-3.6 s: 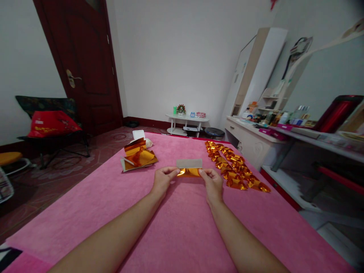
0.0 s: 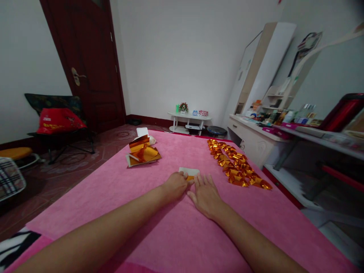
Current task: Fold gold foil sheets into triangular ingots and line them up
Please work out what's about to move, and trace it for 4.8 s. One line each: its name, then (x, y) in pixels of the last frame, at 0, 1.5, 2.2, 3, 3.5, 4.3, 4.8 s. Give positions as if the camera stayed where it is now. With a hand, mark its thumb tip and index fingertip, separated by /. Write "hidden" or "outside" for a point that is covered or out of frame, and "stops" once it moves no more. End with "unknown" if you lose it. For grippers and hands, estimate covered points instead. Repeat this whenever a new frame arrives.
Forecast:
gold foil sheet with grey backing: (190, 175) (189, 175) (192, 169) (196, 167) (193, 172) (197, 171) (200, 165)
left hand: (189, 190)/(194, 182) (175, 185)/(175, 186) (191, 174)/(189, 171) (191, 166)/(190, 167) (185, 161)/(185, 166) (194, 175)/(191, 178) (203, 169)/(202, 180)
right hand: (188, 191)/(195, 177) (193, 189)/(197, 176) (200, 175)/(204, 166) (198, 175)/(198, 175) (196, 176)/(197, 185) (203, 175)/(204, 179) (202, 171)/(202, 183)

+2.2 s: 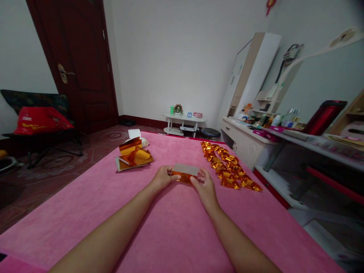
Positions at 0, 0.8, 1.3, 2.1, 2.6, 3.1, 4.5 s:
gold foil sheet with grey backing: (184, 173) (189, 171) (185, 175) (190, 175) (193, 168) (196, 169) (188, 171)
left hand: (183, 177)/(181, 174) (184, 169)/(182, 170) (177, 164)/(178, 169) (186, 179)/(184, 182) (195, 173)/(194, 184) (185, 170)/(183, 178) (182, 169)/(180, 177)
right hand: (192, 178)/(196, 169) (191, 179)/(191, 178) (189, 179)/(189, 189) (196, 178)/(197, 183) (194, 174)/(195, 187) (200, 173)/(200, 185) (195, 176)/(196, 177)

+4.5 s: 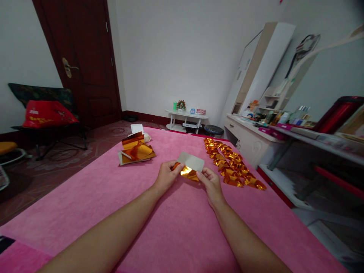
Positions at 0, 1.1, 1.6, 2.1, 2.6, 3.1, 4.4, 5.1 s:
gold foil sheet with grey backing: (190, 167) (188, 169) (188, 169) (188, 173) (194, 175) (190, 170) (190, 178) (189, 178)
left hand: (184, 165)/(182, 173) (188, 169)/(187, 166) (188, 169)/(189, 169) (189, 173)/(189, 172) (193, 174)/(194, 175) (187, 169)/(187, 165) (184, 186)/(181, 184) (181, 180)/(181, 182)
right hand: (198, 172)/(198, 173) (196, 173)/(197, 166) (199, 172)/(203, 167) (199, 172)/(199, 172) (203, 170)/(207, 167) (201, 171)/(201, 168) (202, 186)/(200, 187) (199, 182)/(200, 185)

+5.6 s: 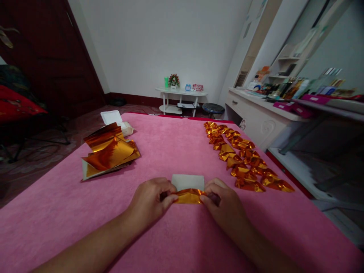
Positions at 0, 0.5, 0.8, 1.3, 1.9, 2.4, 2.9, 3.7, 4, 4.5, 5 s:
gold foil sheet with grey backing: (188, 190) (188, 189) (188, 189) (187, 188) (189, 190) (191, 204) (196, 209) (184, 197) (178, 194) (183, 198) (182, 199)
left hand: (175, 195)/(175, 198) (173, 191)/(171, 197) (173, 192)/(169, 196) (173, 193)/(169, 187) (174, 192)/(170, 191) (163, 198)/(168, 200) (167, 210)/(175, 209) (170, 187)/(169, 186) (169, 188)/(166, 175) (178, 204)/(178, 203) (174, 217)/(184, 212)
right hand: (206, 196)/(209, 202) (208, 192)/(210, 202) (208, 192)/(212, 201) (205, 193)/(204, 184) (203, 194)/(205, 191) (216, 198)/(208, 200) (222, 202)/(219, 212) (192, 207)/(196, 183) (188, 212)/(179, 212) (195, 228)/(177, 218) (205, 215)/(187, 214)

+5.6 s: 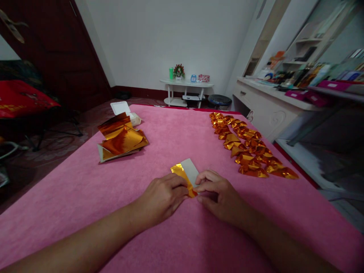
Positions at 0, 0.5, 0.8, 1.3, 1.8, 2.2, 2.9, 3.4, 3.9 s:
left hand: (187, 195)/(192, 195) (187, 193)/(193, 193) (187, 188)/(189, 191) (185, 187)/(184, 192) (186, 187)/(184, 191) (186, 186)/(184, 189) (185, 186)/(183, 185) (180, 185)/(184, 182) (182, 185)/(184, 170)
right hand: (203, 195)/(196, 198) (205, 190)/(198, 192) (204, 192)/(199, 194) (204, 192)/(200, 194) (204, 192)/(199, 194) (200, 192)/(192, 192) (204, 195)/(198, 202) (188, 186)/(187, 167) (189, 184)/(187, 174)

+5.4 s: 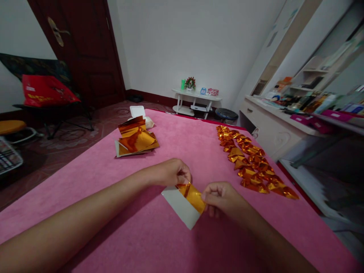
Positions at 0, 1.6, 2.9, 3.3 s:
gold foil sheet with grey backing: (185, 203) (190, 195) (185, 194) (182, 194)
left hand: (187, 183)/(188, 188) (185, 215)/(190, 215) (176, 215)/(181, 217) (172, 219)/(182, 216)
right hand: (200, 196)/(205, 204) (209, 208)/(195, 199) (194, 211)/(187, 207) (193, 208)/(189, 209)

